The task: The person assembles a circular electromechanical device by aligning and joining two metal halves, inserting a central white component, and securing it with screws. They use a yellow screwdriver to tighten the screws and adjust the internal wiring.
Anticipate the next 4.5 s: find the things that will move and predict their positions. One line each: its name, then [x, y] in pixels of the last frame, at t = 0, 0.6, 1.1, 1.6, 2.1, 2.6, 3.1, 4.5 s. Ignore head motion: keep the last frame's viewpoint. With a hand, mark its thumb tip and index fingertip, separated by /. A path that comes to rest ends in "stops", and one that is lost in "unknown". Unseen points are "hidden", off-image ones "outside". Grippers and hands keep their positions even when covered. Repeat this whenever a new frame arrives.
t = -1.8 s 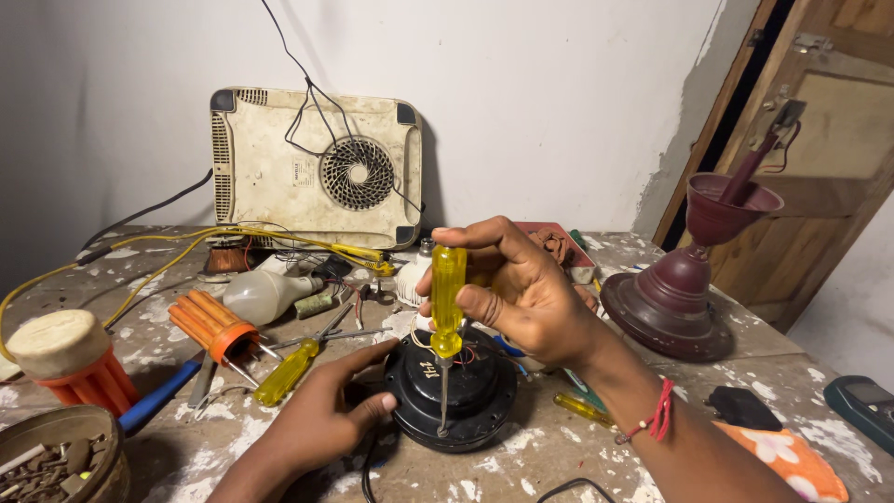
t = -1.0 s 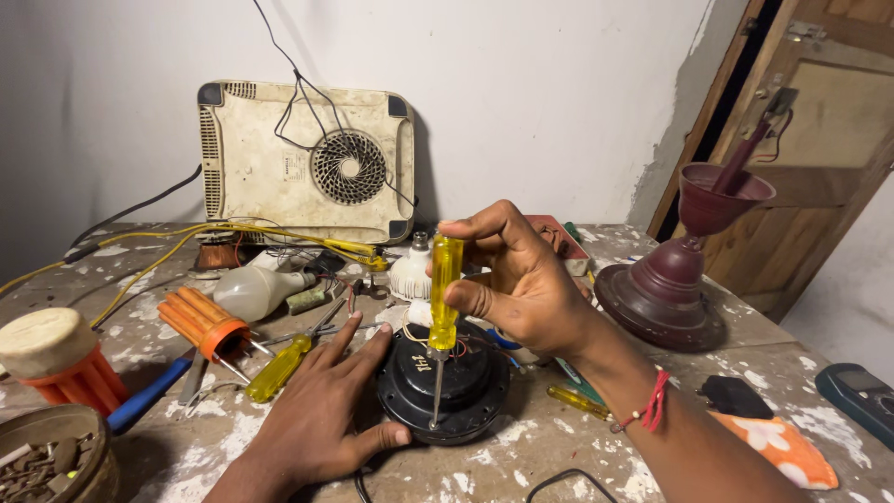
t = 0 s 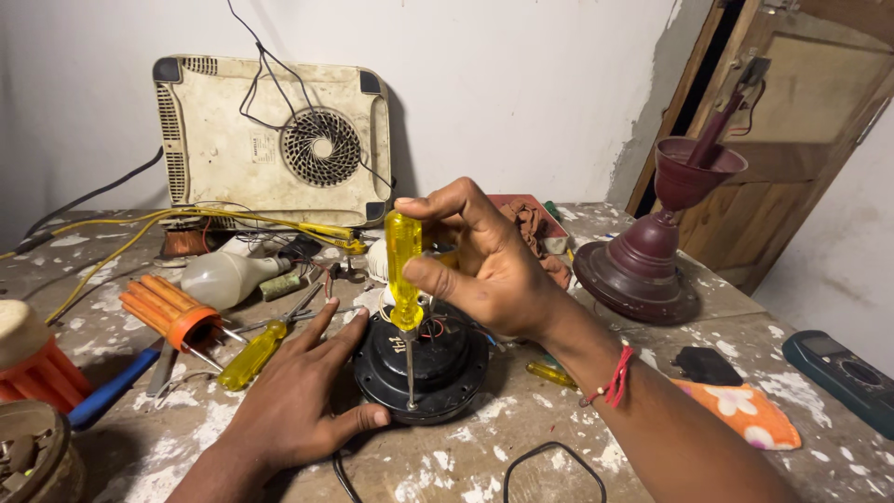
right hand: [409, 271]/[409, 218] [411, 273]/[398, 208] [424, 247]/[390, 214] [418, 260]/[405, 223] [408, 275]/[391, 220] [405, 269]/[387, 218] [412, 272]/[388, 220] [415, 276]/[391, 223]

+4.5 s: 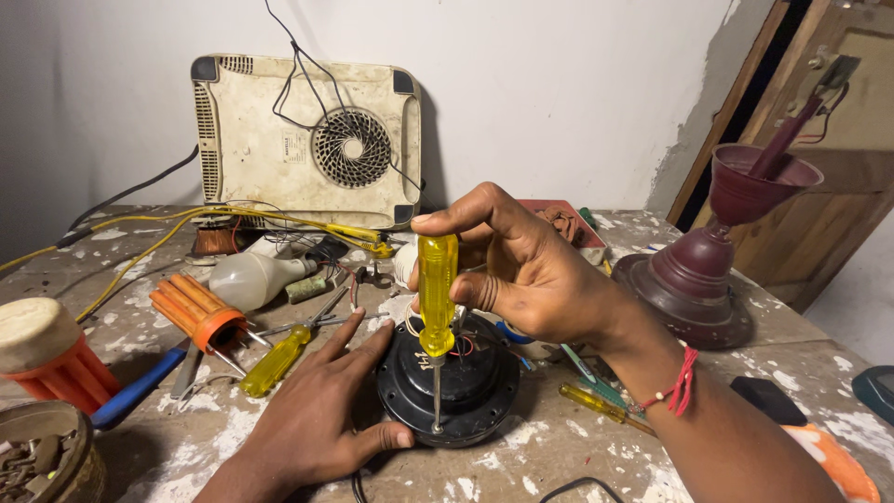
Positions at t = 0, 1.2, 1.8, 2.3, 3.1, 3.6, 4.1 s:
yellow-handled screwdriver: [437, 324] [455, 318] [452, 320] [454, 317] [450, 317] [450, 324] [443, 323]
right hand: [449, 291]/[424, 234] [451, 290]/[463, 224] [466, 294]/[445, 224] [448, 294]/[437, 226] [445, 291]/[443, 223] [465, 292]/[430, 243] [430, 312]/[410, 235]

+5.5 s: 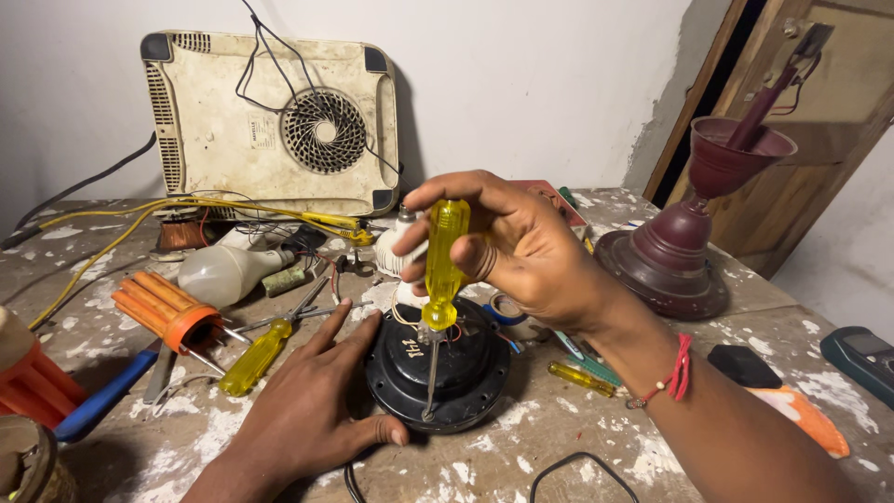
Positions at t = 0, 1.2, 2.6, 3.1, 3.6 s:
yellow-handled screwdriver: [440, 299] [438, 292] [421, 306] [437, 302] [419, 294]
right hand: [450, 244]/[409, 203] [451, 238]/[412, 170] [414, 266]/[382, 217] [427, 264]/[420, 197] [417, 241]/[381, 192]

